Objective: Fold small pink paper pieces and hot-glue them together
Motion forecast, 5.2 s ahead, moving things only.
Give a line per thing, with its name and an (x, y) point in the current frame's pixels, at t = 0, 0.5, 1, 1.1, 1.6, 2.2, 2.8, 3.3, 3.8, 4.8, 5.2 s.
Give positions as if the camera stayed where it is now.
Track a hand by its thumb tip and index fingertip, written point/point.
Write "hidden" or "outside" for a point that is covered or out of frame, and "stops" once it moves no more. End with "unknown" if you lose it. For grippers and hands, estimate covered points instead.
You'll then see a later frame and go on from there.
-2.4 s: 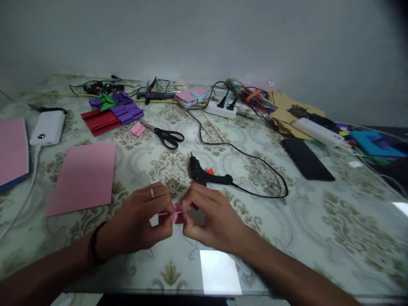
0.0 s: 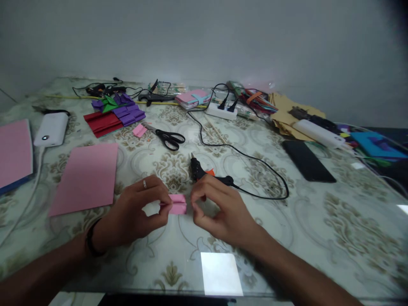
small folded pink paper piece: (175, 204) (179, 202) (178, 196) (177, 196) (178, 202) (180, 200) (177, 204) (179, 199) (178, 198) (181, 200) (180, 196)
left hand: (165, 202)/(168, 210) (170, 204)/(175, 205) (165, 196)/(169, 196) (168, 198)/(170, 189) (173, 204)/(175, 207) (175, 203)/(173, 206) (171, 212)/(173, 214) (172, 206)/(168, 208) (170, 202)/(166, 208) (173, 205)/(171, 205) (171, 202)/(173, 204)
right hand: (194, 204)/(193, 208) (184, 204)/(183, 206) (187, 197)/(189, 200) (187, 197)/(188, 199) (182, 204)/(183, 206) (183, 202)/(184, 205) (182, 209)/(180, 211) (187, 204)/(189, 203) (189, 201)/(190, 204) (188, 204)/(195, 205) (187, 207)/(188, 198)

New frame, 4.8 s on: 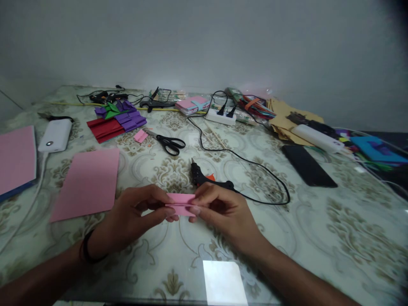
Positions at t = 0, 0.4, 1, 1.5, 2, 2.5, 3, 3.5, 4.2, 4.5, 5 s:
small folded pink paper piece: (182, 205) (181, 201) (182, 201) (180, 201) (181, 205) (181, 209) (181, 210) (177, 214) (179, 222) (180, 210) (176, 217)
left hand: (174, 211)/(172, 210) (172, 207)/(174, 209) (174, 208)/(176, 208) (168, 200)/(171, 201) (176, 210)/(174, 215) (179, 215)/(174, 224) (178, 212)/(169, 223) (179, 219)/(173, 228) (173, 227)/(162, 233) (177, 212)/(167, 224) (173, 219)/(164, 234)
right hand: (189, 209)/(196, 211) (188, 213)/(189, 203) (184, 207)/(186, 200) (184, 211)/(188, 186) (184, 209)/(187, 192) (177, 213)/(183, 222) (179, 211)/(190, 226) (175, 221)/(187, 228) (172, 229)/(185, 232) (179, 213)/(191, 222) (174, 224)/(186, 234)

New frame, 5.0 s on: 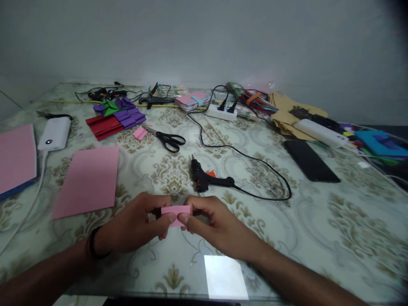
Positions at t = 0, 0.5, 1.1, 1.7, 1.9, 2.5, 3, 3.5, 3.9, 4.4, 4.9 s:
small folded pink paper piece: (176, 213) (179, 206) (177, 204) (177, 203) (177, 203) (179, 200) (179, 203) (181, 206) (180, 207) (181, 207) (177, 206)
left hand: (173, 216)/(164, 231) (172, 201)/(165, 228) (171, 196)/(165, 223) (171, 195)/(164, 223) (171, 196)/(164, 223) (171, 200)/(173, 191) (170, 202)/(174, 203) (174, 206)/(179, 206) (175, 207)/(179, 208) (174, 205)/(178, 208) (177, 211)/(179, 204)
right hand: (173, 220)/(186, 230) (181, 204)/(191, 221) (180, 217)/(178, 194) (180, 216)/(178, 193) (180, 218)/(179, 192) (188, 205)/(183, 197) (184, 203)/(182, 204) (179, 215)/(180, 205) (177, 219)/(179, 205) (176, 222)/(180, 203) (178, 220)/(178, 206)

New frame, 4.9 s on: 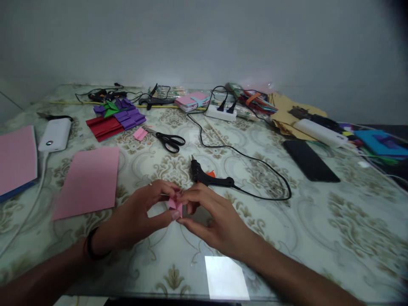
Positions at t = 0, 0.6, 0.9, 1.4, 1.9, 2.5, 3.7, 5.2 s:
small folded pink paper piece: (177, 207) (178, 196) (179, 195) (179, 195) (180, 192) (176, 192) (182, 194) (178, 204)
left hand: (177, 211)/(178, 205) (175, 209)/(172, 205) (176, 210)/(175, 204) (175, 208)/(175, 200) (175, 205)/(177, 200) (163, 198)/(168, 202) (166, 199)/(160, 206) (173, 199)/(175, 202)
right hand: (178, 220)/(178, 206) (178, 216)/(179, 189) (180, 212)/(181, 187) (180, 208)/(180, 189) (180, 206)/(180, 188) (180, 210)/(180, 188) (191, 198)/(194, 204) (183, 201)/(183, 210)

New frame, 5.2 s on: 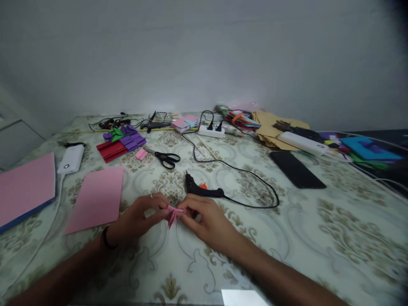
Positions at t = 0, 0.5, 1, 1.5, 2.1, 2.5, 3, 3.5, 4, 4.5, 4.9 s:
small folded pink paper piece: (173, 214) (180, 200) (166, 216) (166, 216) (166, 216) (166, 216) (166, 216) (166, 216) (166, 216) (175, 218) (176, 222)
small folded pink paper piece: (142, 154) (140, 153) (184, 193) (181, 199) (178, 204) (176, 208) (177, 207) (178, 203) (159, 184) (168, 200) (167, 207)
left hand: (168, 209)/(171, 212) (145, 150)/(142, 146) (171, 189)/(172, 191) (179, 206)/(183, 197) (174, 203)/(178, 203) (177, 207)/(176, 210) (176, 206)/(177, 206) (175, 204)/(175, 202) (159, 187)/(157, 188) (165, 199)/(168, 201) (167, 211)/(174, 210)
right hand: (175, 211)/(177, 219) (184, 198)/(184, 208) (179, 200)/(180, 201) (177, 207)/(172, 208) (174, 210)/(170, 209) (179, 218)/(170, 200) (181, 215)/(173, 193) (183, 209)/(177, 187) (175, 226)/(165, 220) (179, 217)/(173, 220) (181, 217)/(176, 223)

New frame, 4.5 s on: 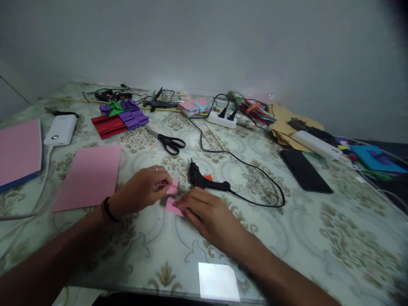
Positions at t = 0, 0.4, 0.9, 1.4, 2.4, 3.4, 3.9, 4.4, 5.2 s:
small folded pink paper piece: (175, 207) (176, 210) (172, 214) (183, 202) (193, 193) (197, 186) (195, 187) (199, 183) (195, 188)
small folded pink paper piece: (170, 187) (169, 195) (170, 185) (174, 178) (176, 185) (174, 181) (177, 184) (183, 188) (186, 185)
left hand: (166, 185)/(169, 188) (166, 198)/(174, 197) (164, 186)/(168, 189) (166, 183)/(174, 175) (168, 186)/(180, 183) (168, 184)/(177, 179) (170, 188)/(180, 183) (177, 196)/(186, 192) (180, 193)/(187, 196)
right hand: (181, 207)/(173, 209) (183, 207)/(177, 212) (179, 223)/(173, 220) (188, 207)/(181, 209) (193, 190)/(191, 191) (197, 181)/(196, 184) (195, 182)/(194, 186) (197, 179)/(198, 176) (195, 180)/(191, 181)

